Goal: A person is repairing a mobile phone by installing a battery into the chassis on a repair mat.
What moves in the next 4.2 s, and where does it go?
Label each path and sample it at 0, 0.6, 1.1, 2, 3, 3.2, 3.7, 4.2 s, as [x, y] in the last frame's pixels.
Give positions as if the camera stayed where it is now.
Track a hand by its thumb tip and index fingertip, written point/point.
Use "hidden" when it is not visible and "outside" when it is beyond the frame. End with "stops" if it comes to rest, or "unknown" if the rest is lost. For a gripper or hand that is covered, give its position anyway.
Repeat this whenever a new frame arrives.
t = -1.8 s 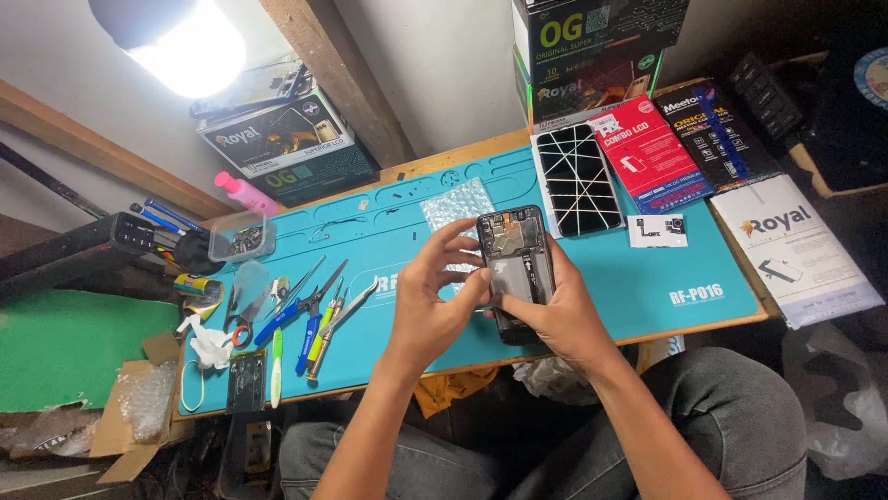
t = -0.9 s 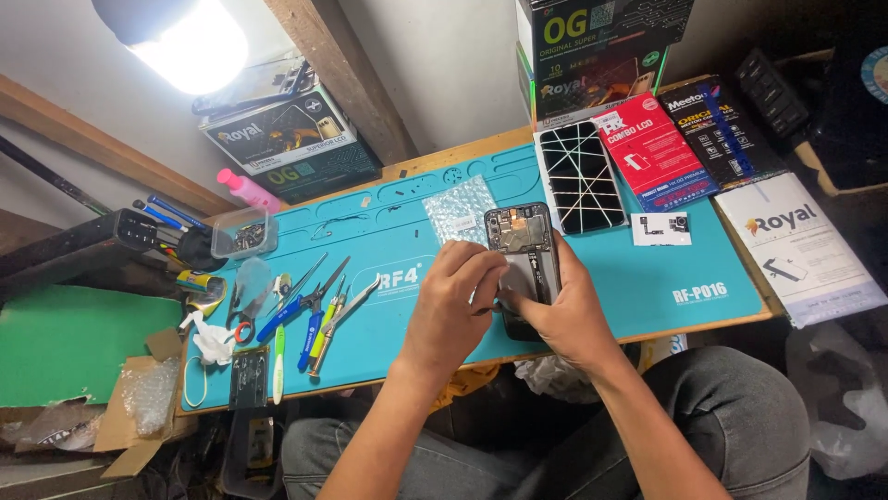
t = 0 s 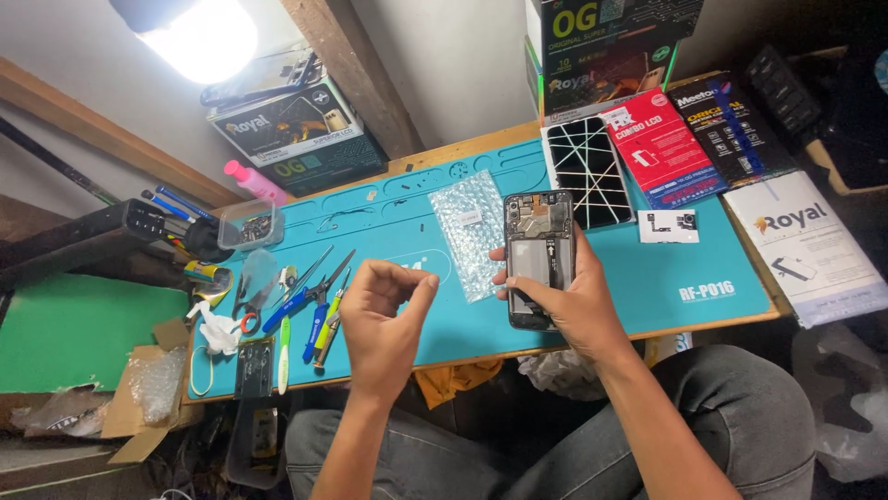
open black phone chassis: [540, 260] [529, 264] [529, 263] [618, 233] [567, 251] [539, 265] [556, 259] [513, 290]
left hand: [432, 282]/[417, 283] [392, 311]/[371, 297] [402, 328]/[398, 291] [398, 319]/[405, 315] [502, 355]/[506, 343] [513, 376]/[504, 369] [525, 353]/[533, 360] [477, 301]/[473, 279]
right hand: [507, 282]/[532, 217] [493, 283]/[523, 219] [491, 282]/[523, 222] [577, 240]/[621, 182] [525, 270]/[555, 210] [505, 284]/[522, 231] [595, 225]/[526, 217] [538, 264]/[508, 246]

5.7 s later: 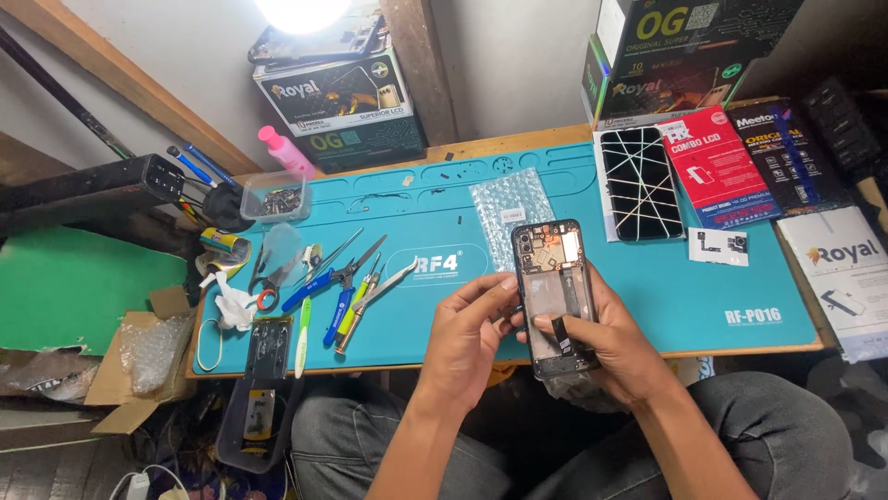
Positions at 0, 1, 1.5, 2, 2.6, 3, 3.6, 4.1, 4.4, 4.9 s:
open black phone chassis: [558, 299] [580, 270] hidden hidden [544, 264] [552, 255] [700, 239] [693, 236] [684, 230] [669, 232]
left hand: [516, 282]/[521, 273] [111, 491]/[139, 477] unknown
right hand: [527, 327]/[539, 253] [562, 286]/[572, 233] unknown

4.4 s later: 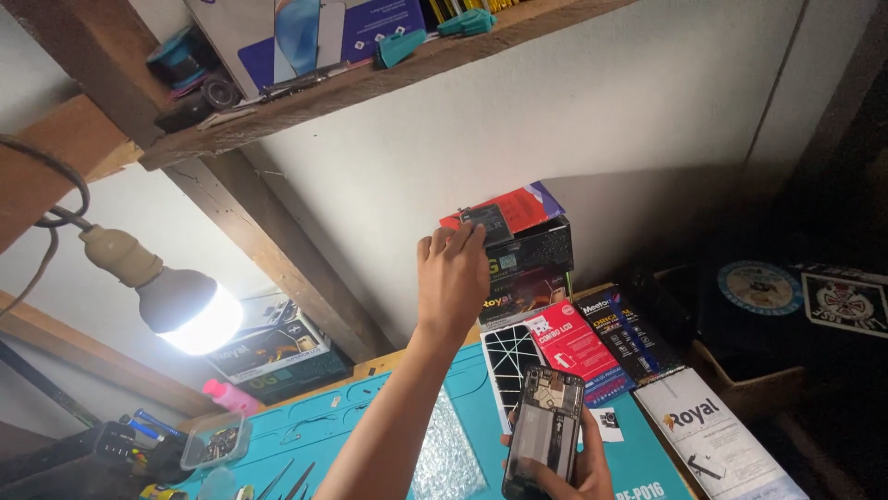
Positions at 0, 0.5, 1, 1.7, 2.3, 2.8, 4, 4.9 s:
open black phone chassis: [545, 435] [535, 438] [475, 483] outside outside outside outside outside
black phone battery: [486, 225] [429, 242] [359, 495] outside outside outside outside outside
left hand: [476, 250]/[480, 229] [411, 260]/[413, 253] [352, 491]/[360, 468] outside outside outside outside outside
right hand: [523, 457]/[565, 397] [515, 462]/[551, 399] outside/[501, 426] outside/[464, 444] outside/[465, 457] outside/[461, 457] outside outside/[457, 451]

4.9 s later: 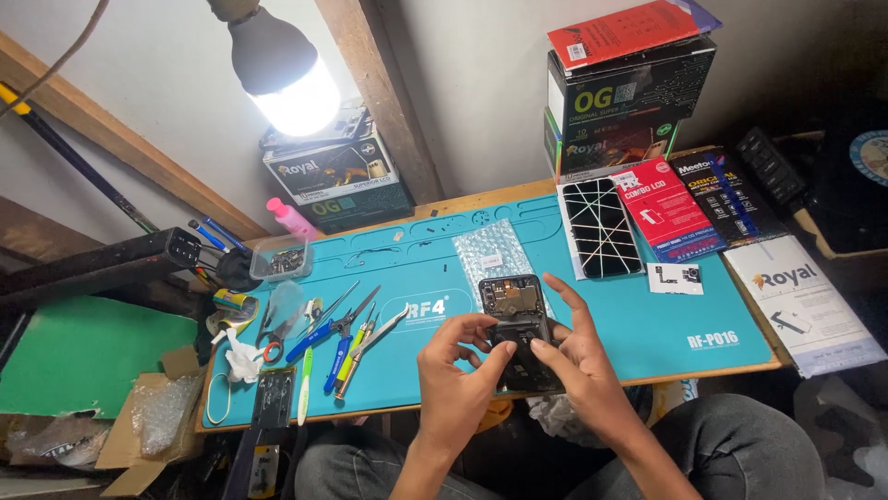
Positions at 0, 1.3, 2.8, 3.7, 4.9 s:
left hand: [509, 342]/[500, 326] [507, 353]/[520, 329] [507, 345]/[515, 338] [502, 338]/[498, 315] [508, 346]/[497, 321]
right hand: [536, 339]/[543, 275] [537, 337]/[527, 304] [545, 338]/[527, 307] [558, 331]/[545, 295] [550, 330]/[539, 297]

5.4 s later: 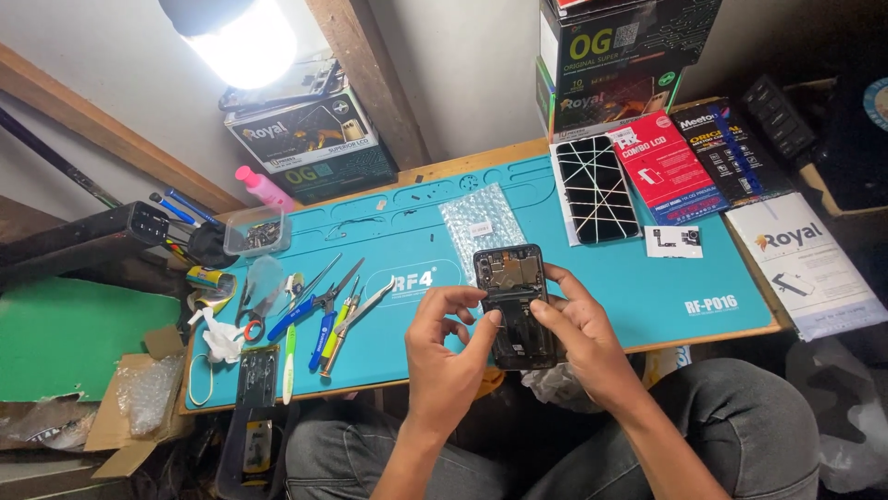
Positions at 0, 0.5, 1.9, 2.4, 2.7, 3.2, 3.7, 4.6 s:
open black phone chassis: [516, 307] [503, 314] [503, 317] [511, 317] [513, 318] [516, 318] [520, 308] [480, 289]
black phone battery: [518, 325] [512, 334] [510, 338] [513, 337] [516, 337] [520, 336] [519, 324] [481, 303]
left hand: [494, 312]/[487, 301] [497, 309]/[501, 302] [508, 314]/[507, 309] [515, 315]/[520, 307] [517, 323]/[519, 309] [515, 318]/[517, 303] [489, 310]/[477, 275] [451, 291]/[445, 263]
right hand: [534, 302]/[523, 263] [515, 321]/[506, 274] [527, 308]/[507, 278] [541, 296]/[529, 287] [539, 296]/[531, 287] [542, 291]/[525, 283] [536, 299]/[520, 269] [502, 273]/[496, 247]

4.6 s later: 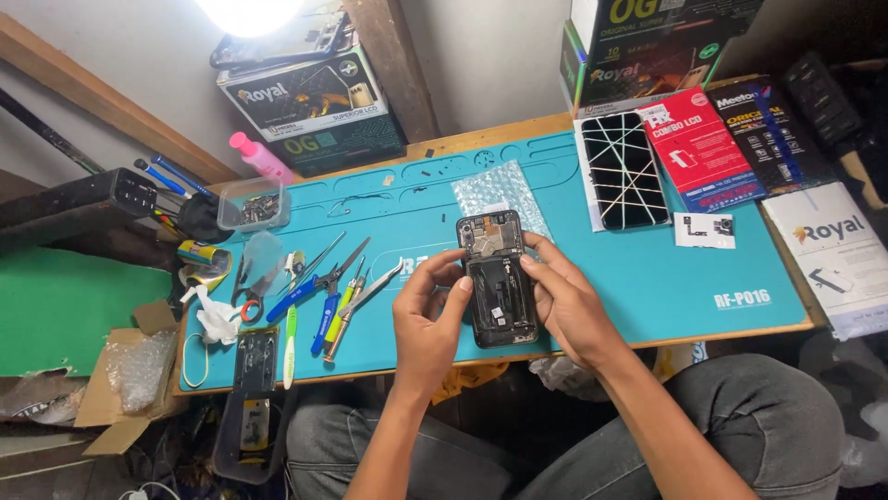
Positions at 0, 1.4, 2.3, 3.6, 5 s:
black phone battery: [498, 293] [484, 301] [481, 295] [483, 310] [484, 304]
left hand: [468, 279]/[462, 249] [458, 292]/[452, 273] [457, 292]/[451, 261] [459, 294]/[458, 274] [460, 292]/[464, 269]
right hand: [522, 261]/[514, 233] [502, 284]/[495, 242] [517, 274]/[502, 239] [513, 278]/[496, 241] [517, 276]/[498, 274]

